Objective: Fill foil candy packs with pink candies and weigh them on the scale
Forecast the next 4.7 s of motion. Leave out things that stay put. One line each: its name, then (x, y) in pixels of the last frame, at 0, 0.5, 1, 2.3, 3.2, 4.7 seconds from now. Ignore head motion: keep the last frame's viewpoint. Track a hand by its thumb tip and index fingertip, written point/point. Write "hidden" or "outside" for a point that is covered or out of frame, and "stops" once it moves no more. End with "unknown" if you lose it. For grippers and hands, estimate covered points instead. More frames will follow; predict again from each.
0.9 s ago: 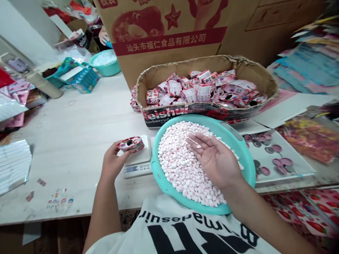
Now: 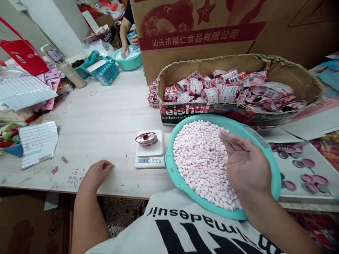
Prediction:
left hand: (114, 163)/(112, 166) (215, 176)/(211, 163) (150, 141)/(143, 136) (149, 140)/(146, 133) (117, 143)/(129, 133) (181, 151)/(184, 148)
right hand: (247, 138)/(233, 136) (234, 142)/(227, 139) (230, 138)/(220, 135) (253, 139)/(222, 138) (224, 140)/(208, 139) (201, 156)/(194, 151)

